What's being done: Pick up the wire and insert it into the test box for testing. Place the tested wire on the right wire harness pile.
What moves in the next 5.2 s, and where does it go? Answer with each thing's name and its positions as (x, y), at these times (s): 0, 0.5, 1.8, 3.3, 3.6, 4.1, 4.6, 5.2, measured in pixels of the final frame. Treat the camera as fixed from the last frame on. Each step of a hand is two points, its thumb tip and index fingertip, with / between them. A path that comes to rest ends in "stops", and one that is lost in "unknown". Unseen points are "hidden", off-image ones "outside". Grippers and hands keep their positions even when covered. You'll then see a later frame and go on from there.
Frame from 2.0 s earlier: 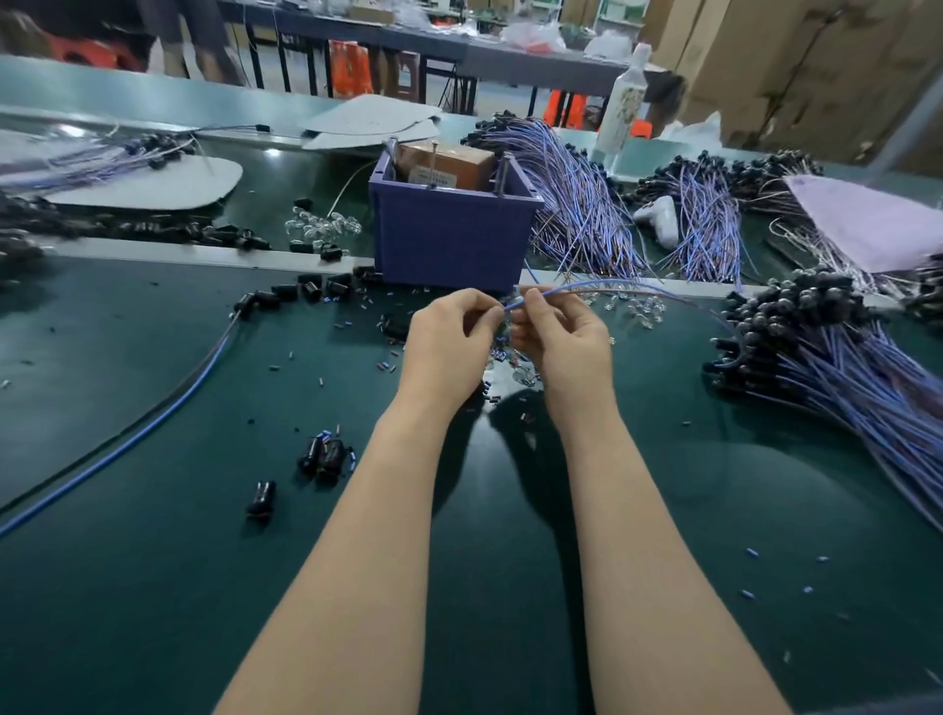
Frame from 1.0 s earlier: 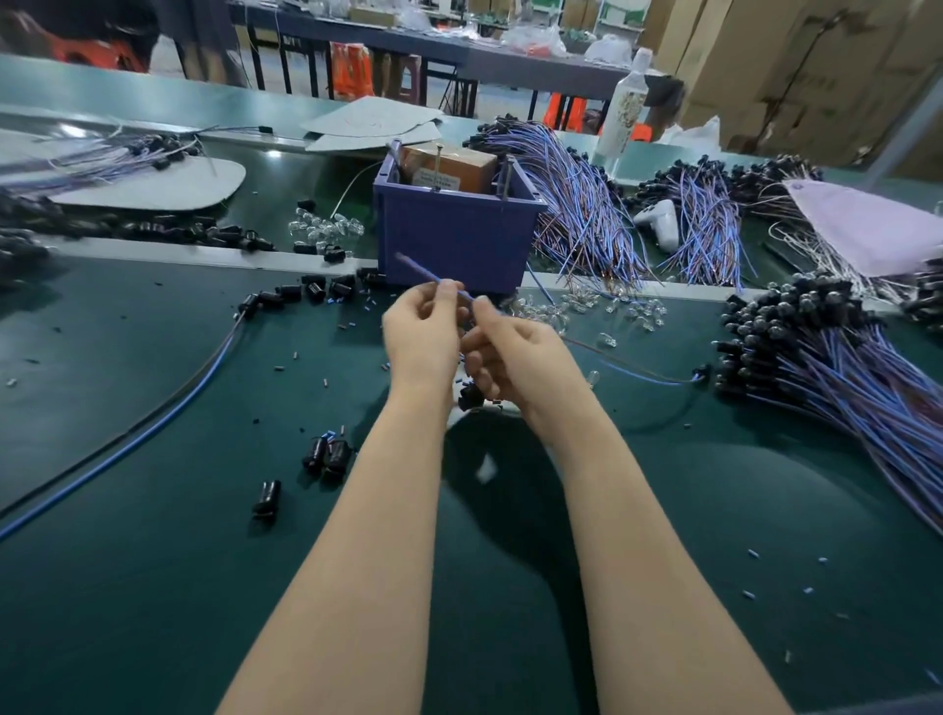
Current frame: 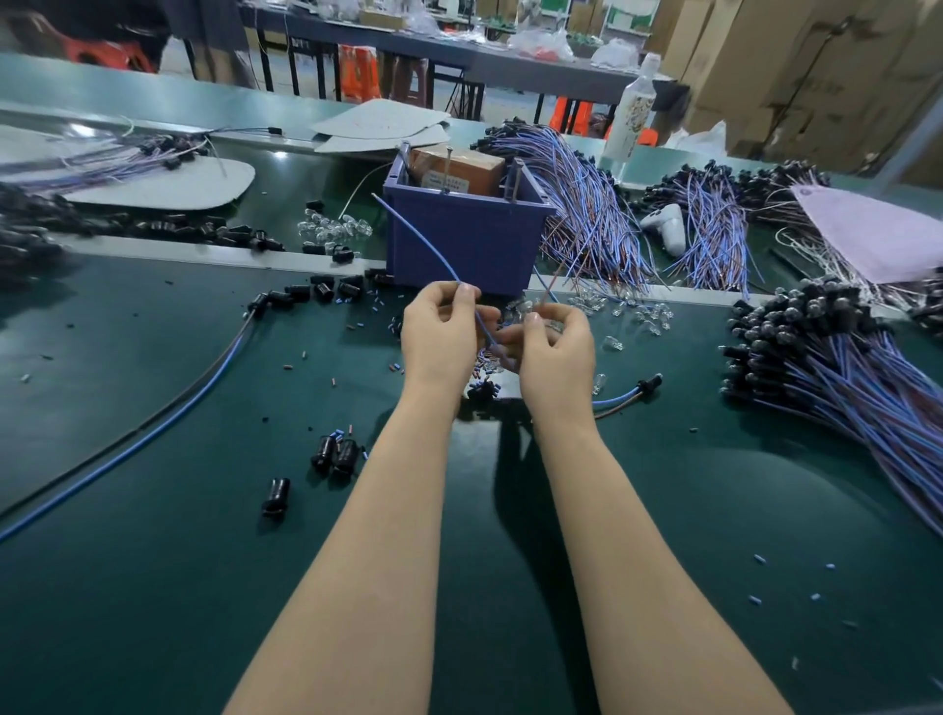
blue and brown wire with lamp socket: (494, 342) (487, 349) (483, 351) (485, 356) (485, 356) (488, 352) (861, 200) hidden
left hand: (462, 286)/(477, 294) (456, 286)/(476, 286) (459, 285)/(478, 285) (462, 286)/(481, 289) (462, 286)/(480, 287) (472, 279)/(489, 281) (702, 214)/(709, 312) (869, 399)/(861, 426)
right hand: (532, 315)/(529, 310) (511, 318)/(510, 290) (501, 328)/(494, 297) (521, 326)/(513, 303) (525, 323)/(519, 303) (506, 321)/(492, 308) (824, 192)/(787, 216) outside

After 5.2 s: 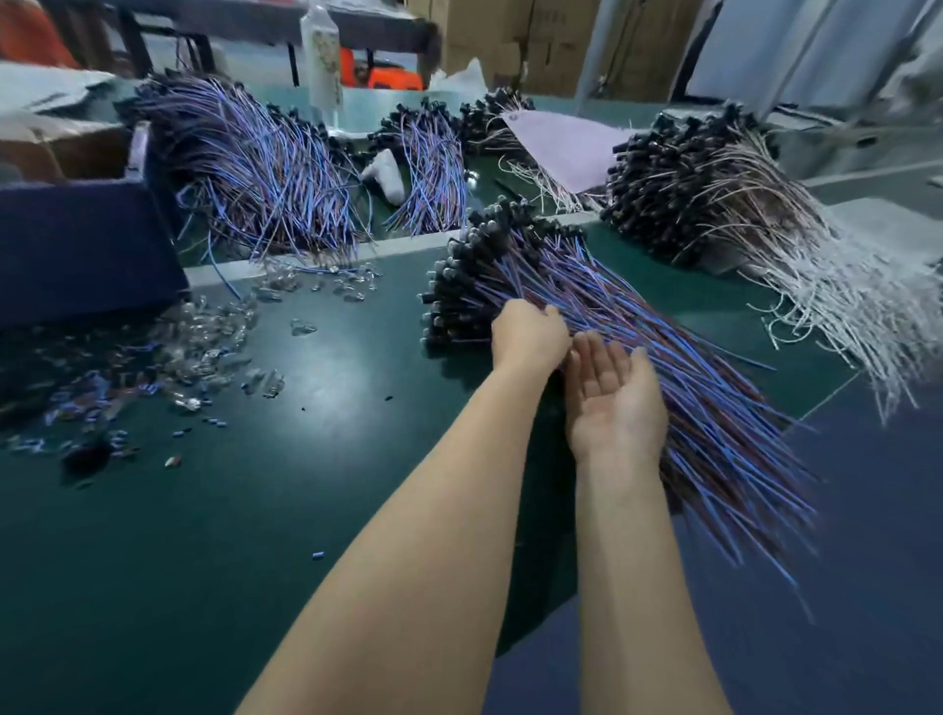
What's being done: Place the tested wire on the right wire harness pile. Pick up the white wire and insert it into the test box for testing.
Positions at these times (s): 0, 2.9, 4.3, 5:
blue and brown wire with lamp socket: outside outside outside (54, 332)
left hand: (547, 309)/(552, 334) outside (34, 343)/(62, 351) outside/(6, 362)
right hand: (630, 345)/(600, 338) outside (134, 290)/(95, 304) (178, 285)/(161, 306)

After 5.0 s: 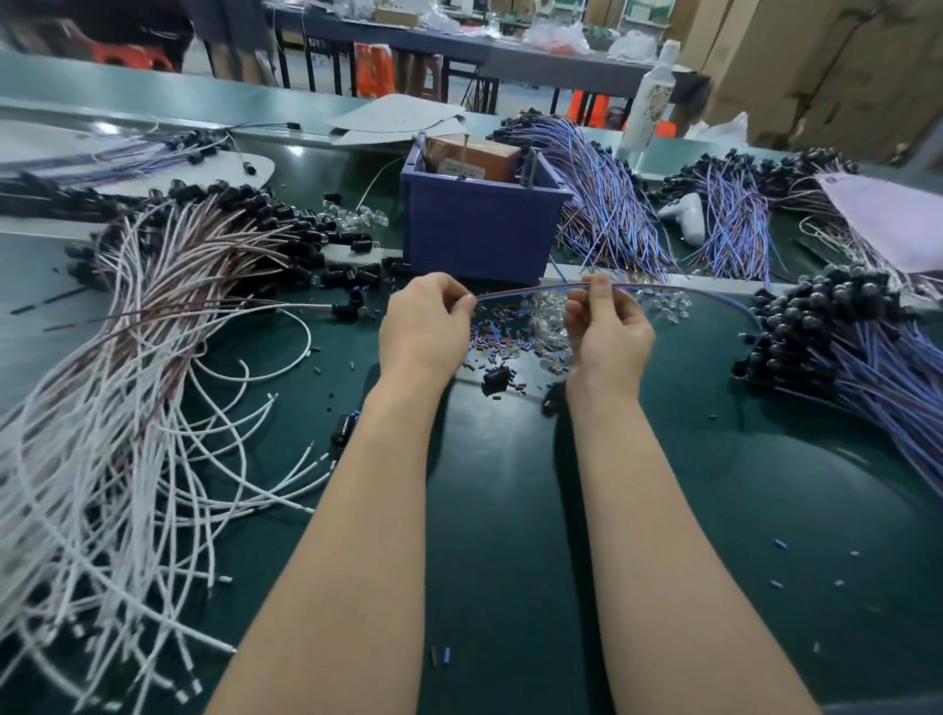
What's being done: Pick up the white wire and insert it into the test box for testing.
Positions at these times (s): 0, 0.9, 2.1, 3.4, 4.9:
blue and brown wire with lamp socket: (634, 288) (555, 288) (503, 328) (499, 345) (499, 343)
left hand: (464, 291)/(467, 297) (512, 275)/(519, 277) (473, 265)/(487, 271) (460, 278)/(469, 260) (465, 281)/(478, 263)
right hand: (593, 273)/(589, 286) (548, 277)/(536, 281) (524, 281)/(520, 283) (545, 298)/(539, 282) (528, 298)/(523, 284)

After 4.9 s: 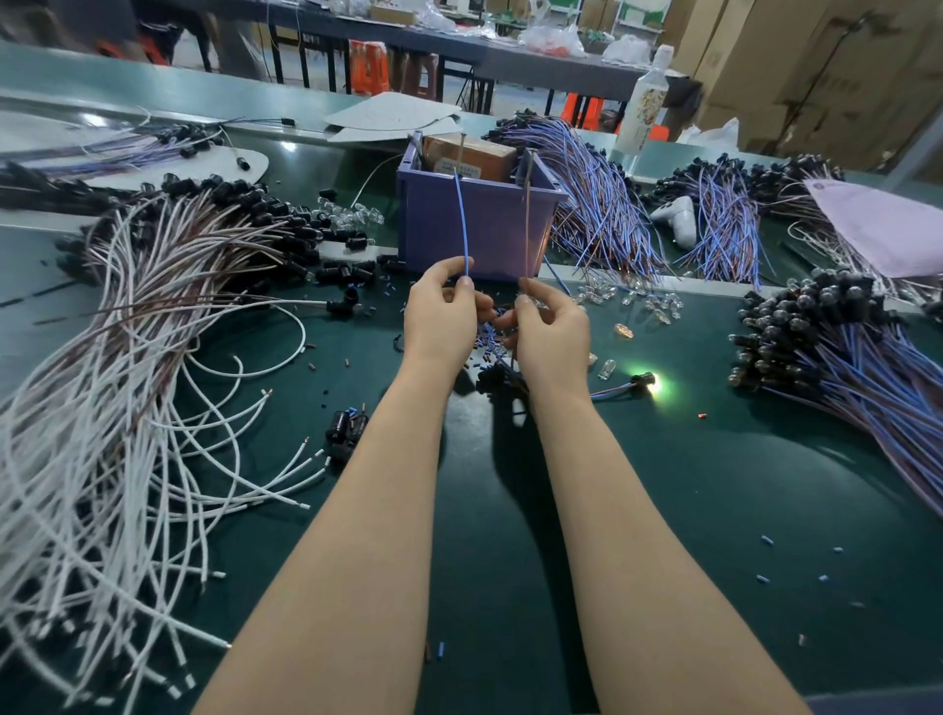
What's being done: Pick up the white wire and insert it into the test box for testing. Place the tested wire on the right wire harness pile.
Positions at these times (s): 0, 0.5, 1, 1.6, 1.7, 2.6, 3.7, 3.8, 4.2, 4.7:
blue and brown wire with lamp socket: (494, 342) (524, 285) outside hidden hidden hidden hidden hidden hidden hidden
white and brown wire with lamp socket: hidden hidden hidden hidden hidden hidden (490, 285) (506, 288) (512, 288) (519, 292)
left hand: (460, 280)/(474, 262) (526, 219)/(546, 218) (848, 245)/(868, 262) (874, 380)/(833, 393) (873, 375)/(837, 399) (252, 233)/(256, 232) (488, 273)/(515, 277) (500, 280)/(525, 286) (505, 279)/(515, 283) (493, 279)/(497, 290)
right hand: (523, 298)/(518, 283) (515, 273)/(500, 276) outside (918, 418)/(904, 408) (910, 415)/(907, 400) (297, 308)/(302, 313) (554, 274)/(539, 279) (542, 277)/(525, 281) (553, 278)/(534, 284) (581, 282)/(561, 292)

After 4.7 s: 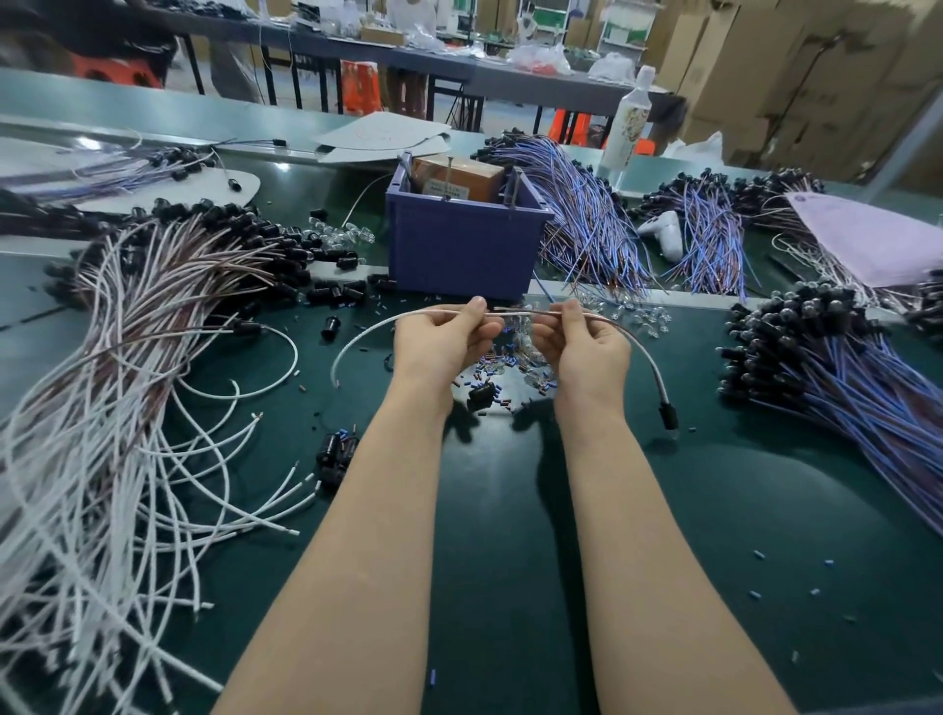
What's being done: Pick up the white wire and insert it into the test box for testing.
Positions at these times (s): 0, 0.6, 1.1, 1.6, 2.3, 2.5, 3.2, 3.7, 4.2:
white and brown wire with lamp socket: (508, 311) (583, 311) (581, 303) (552, 322) (553, 309) (557, 277) (488, 312) (470, 306) (468, 313)
left hand: (482, 299)/(486, 310) (345, 298)/(363, 299) (377, 274)/(395, 286) (394, 292)/(408, 288) (394, 274)/(408, 275) (428, 275)/(442, 292) (485, 298)/(502, 298) (390, 258)/(429, 260) (232, 288)/(270, 272)
right hand: (569, 300)/(549, 310) (638, 323)/(620, 323) (632, 315)/(618, 314) (628, 319)/(608, 324) (625, 317)/(606, 318) (602, 308)/(588, 308) (520, 315)/(505, 341) (508, 314)/(490, 330) (560, 323)/(541, 338)

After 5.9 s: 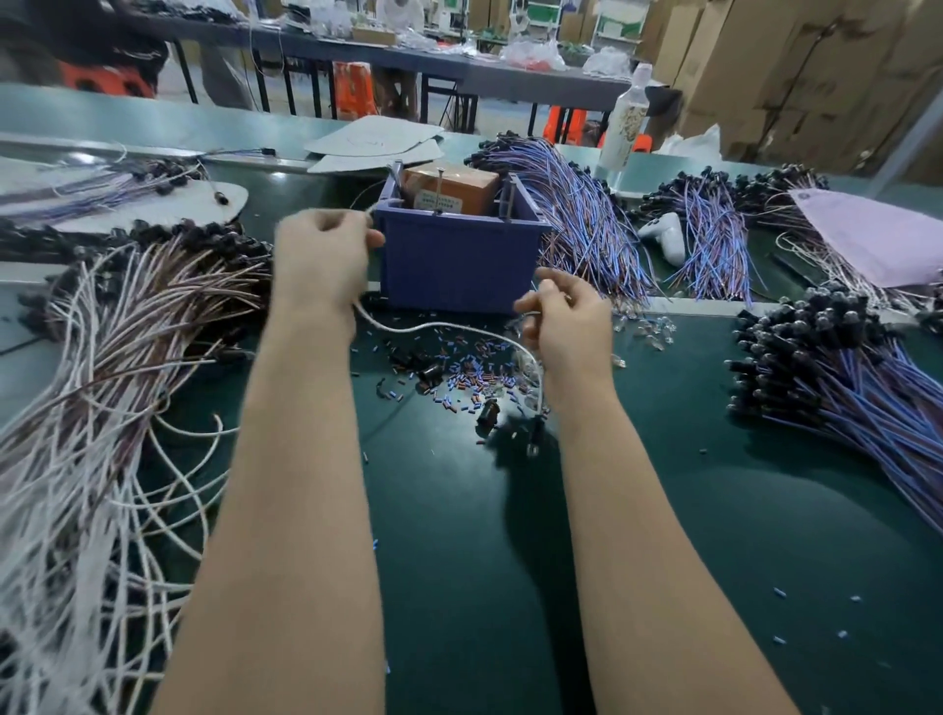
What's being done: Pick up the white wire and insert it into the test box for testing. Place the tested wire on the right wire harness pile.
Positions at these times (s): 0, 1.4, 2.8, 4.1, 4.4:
white and brown wire with lamp socket: (449, 326) (472, 306) (467, 305) (701, 445) (595, 416)
left hand: (354, 218)/(370, 221) (414, 247)/(418, 242) (421, 246)/(421, 242) (643, 407)/(674, 441) (531, 345)/(558, 355)
right hand: (548, 287)/(535, 276) (501, 290)/(493, 283) (504, 283)/(494, 275) (863, 407)/(829, 435) (613, 380)/(606, 370)

